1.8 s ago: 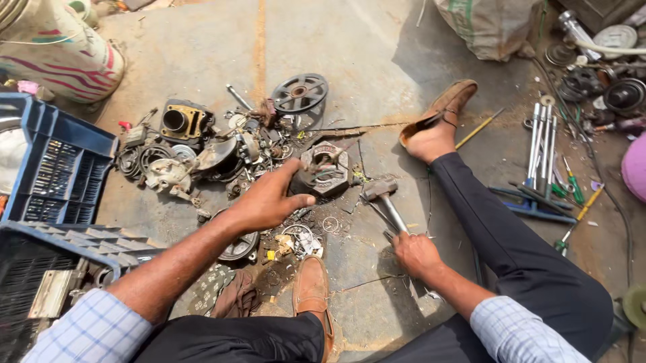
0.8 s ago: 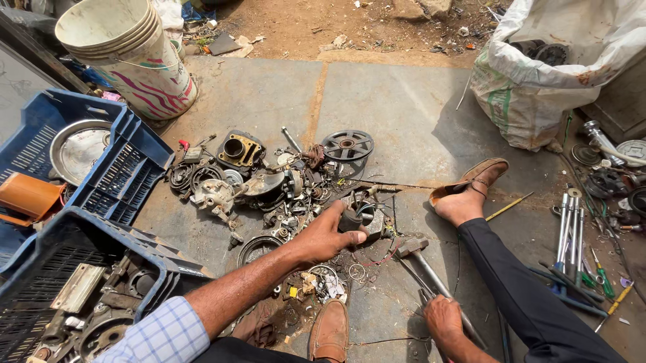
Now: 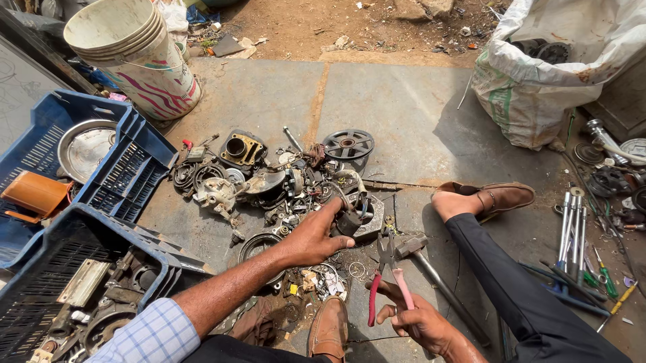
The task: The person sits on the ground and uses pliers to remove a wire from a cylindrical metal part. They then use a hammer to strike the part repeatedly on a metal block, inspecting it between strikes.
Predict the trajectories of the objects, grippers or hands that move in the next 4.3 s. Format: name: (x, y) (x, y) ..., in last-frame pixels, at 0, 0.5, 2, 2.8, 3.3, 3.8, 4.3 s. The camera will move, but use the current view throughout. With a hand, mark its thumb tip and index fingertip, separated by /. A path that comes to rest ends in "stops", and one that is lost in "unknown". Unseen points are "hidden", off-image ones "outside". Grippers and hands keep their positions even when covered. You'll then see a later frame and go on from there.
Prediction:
small dark cylindrical metal part: (347, 222) (380, 239) (400, 266) (414, 286) (421, 289) (421, 294) (403, 296)
pliers with red and pink handles: (389, 274) (404, 276) (424, 296) (431, 306) (436, 309) (432, 313) (472, 326)
grey sleeved wire with red strands: (350, 182) (382, 203) (409, 225) (435, 271) (437, 344) (439, 283) (425, 279)
left hand: (352, 242)/(349, 212) (386, 261)/(376, 227) (406, 285)/(393, 259) (418, 295)/(404, 296) (426, 296)/(418, 294) (424, 303)/(415, 295) (408, 305)/(405, 287)
right hand: (395, 322)/(375, 285) (406, 320)/(395, 275) (421, 332)/(417, 291) (427, 341)/(425, 295) (427, 337)/(427, 311) (420, 338)/(420, 329) (449, 349)/(442, 347)

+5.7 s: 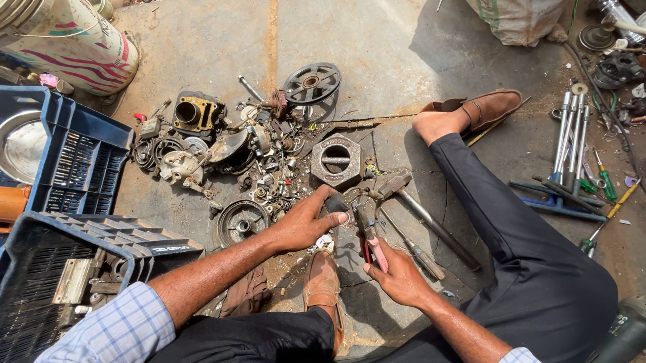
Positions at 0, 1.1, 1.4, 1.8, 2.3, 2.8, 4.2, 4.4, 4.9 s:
small dark cylindrical metal part: (335, 205) (341, 211) (347, 207) (360, 209) (359, 214) (361, 215) stops
pliers with red and pink handles: (370, 237) (371, 237) (371, 239) (382, 239) (385, 236) (387, 237) (385, 236) (385, 240) (381, 241)
grey sleeved wire with red strands: (367, 194) (367, 199) (372, 197) (385, 197) (389, 203) (396, 207) (394, 216) (398, 218) (398, 222)
left hand: (344, 218)/(337, 202) (351, 226)/(336, 204) (350, 226)/(346, 188) (370, 224)/(369, 194) (369, 229)/(365, 208) (370, 228)/(372, 208) (364, 232)/(357, 214) stops
right hand: (365, 267)/(367, 238) (373, 267)/(371, 236) (372, 271)/(367, 256) (379, 265)/(375, 251) (382, 266)/(383, 243) (384, 265)/(379, 246) (388, 267)/(389, 228) (390, 271)/(391, 229) (382, 276)/(381, 251)

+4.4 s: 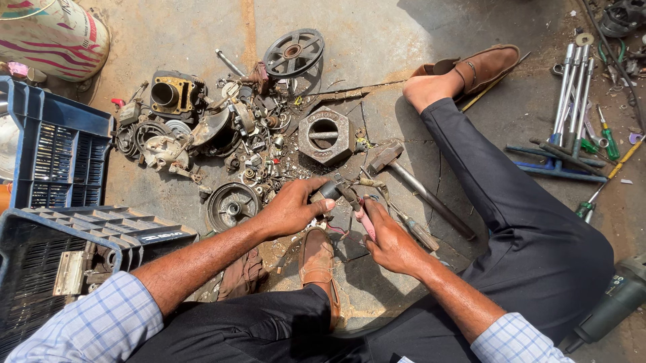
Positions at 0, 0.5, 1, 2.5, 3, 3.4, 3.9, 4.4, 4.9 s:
small dark cylindrical metal part: (329, 191) (330, 189) (332, 190) (335, 192) (336, 194) (319, 189) (317, 192) (331, 200) (345, 201)
pliers with red and pink handles: (359, 210) (357, 210) (358, 209) (371, 202) (374, 205) (391, 210) (363, 223) (373, 218) (373, 211)
grey sleeved wire with red strands: (369, 186) (368, 190) (370, 193) (371, 191) (345, 245) (354, 214) (342, 228) (355, 230) (380, 232)
left hand: (334, 205)/(332, 182) (333, 205)/(327, 182) (338, 205)/(330, 182) (342, 206)/(332, 181) (341, 208)/(330, 186) (323, 198)/(324, 182) (326, 210)/(323, 185) (340, 216)/(338, 192) (357, 216)/(347, 203)
right hand: (366, 242)/(365, 198) (357, 248)/(356, 222) (354, 247)/(357, 218) (348, 238)/(363, 229) (356, 231)/(358, 238) (373, 228)/(366, 223) (357, 250)/(359, 220) (374, 233)/(376, 194) (361, 242)/(360, 211)

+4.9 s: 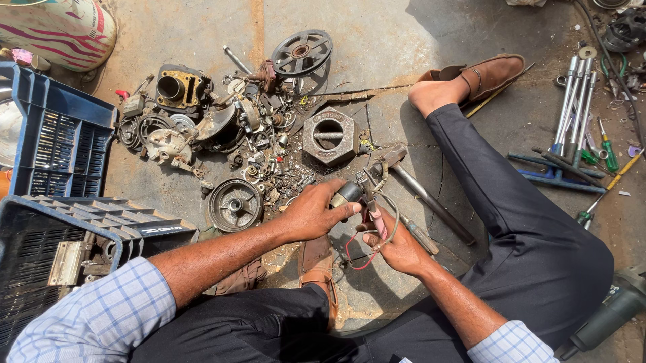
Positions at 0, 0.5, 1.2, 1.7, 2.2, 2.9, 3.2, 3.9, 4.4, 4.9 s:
small dark cylindrical metal part: (347, 194) (343, 192) (342, 195) (304, 183) (294, 186) (286, 191) (286, 186) (289, 172) (290, 175) hidden
pliers with red and pink handles: (372, 209) (368, 208) (368, 213) (373, 224) (371, 242) (367, 253) stops
grey sleeved wire with red strands: (383, 224) (380, 218) (378, 212) (351, 214) (351, 214) (351, 214) (351, 214) (325, 189) (441, 96) outside
left hand: (359, 208)/(349, 196) (356, 204)/(350, 201) (351, 210)/(343, 202) (313, 195)/(305, 188) (301, 197)/(298, 186) (295, 201)/(292, 191) (294, 195)/(292, 187) (296, 179)/(291, 173) (295, 185)/(294, 182) (323, 169)/(314, 166)
right hand: (361, 237)/(361, 206) (362, 235)/(365, 226) (345, 239)/(359, 238) (364, 238)/(363, 234) (372, 260)/(379, 251) (358, 232)/(371, 225) (365, 223)/(373, 219) (348, 182)/(345, 176) (469, 114)/(476, 105) outside

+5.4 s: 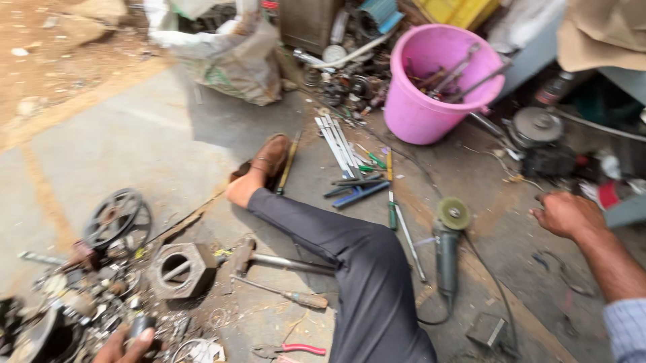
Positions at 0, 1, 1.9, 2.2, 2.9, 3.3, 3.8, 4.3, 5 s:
small dark cylindrical metal part: hidden (145, 320) (185, 334) (171, 326) (200, 338) (196, 335) (194, 334) (203, 327) (204, 326)
right hand: (530, 214)/(536, 204) (207, 321)/(203, 306) (220, 331)/(222, 325) (265, 358)/(274, 334) (205, 335)/(207, 337) (204, 331)/(207, 327) (204, 330)/(210, 326) (203, 330)/(211, 319) (206, 330)/(213, 318)

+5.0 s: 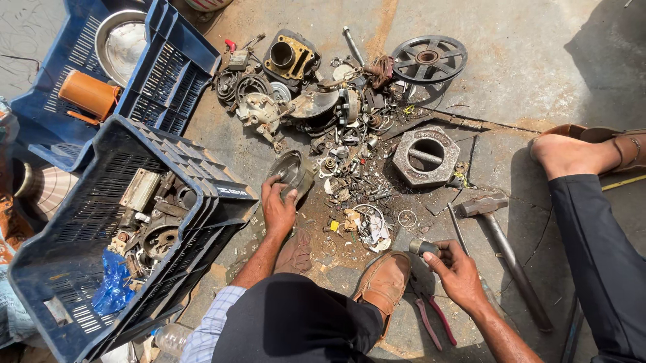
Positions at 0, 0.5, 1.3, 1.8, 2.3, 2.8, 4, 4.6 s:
small dark cylindrical metal part: (424, 248) (427, 258) (421, 240) (427, 242) (427, 243) (434, 245) (447, 220) (443, 225)
brown and green patterned rag: (275, 250) (275, 250) (275, 250) (275, 250) (275, 250) (275, 250) (267, 231) (261, 221)
left hand: (293, 190)/(286, 187) (304, 191)/(297, 183) (402, 259)/(408, 227) (419, 249)/(420, 230) (420, 248)/(420, 232) (360, 270)/(355, 256) (232, 214)/(238, 205) (237, 216)/(236, 204)
right hand: (427, 256)/(433, 249) (424, 263)/(433, 255) (422, 255)/(434, 237) (425, 260)/(439, 235) (429, 260)/(439, 238) (435, 257)/(444, 238) (449, 233)/(460, 214) (444, 238)/(453, 219)

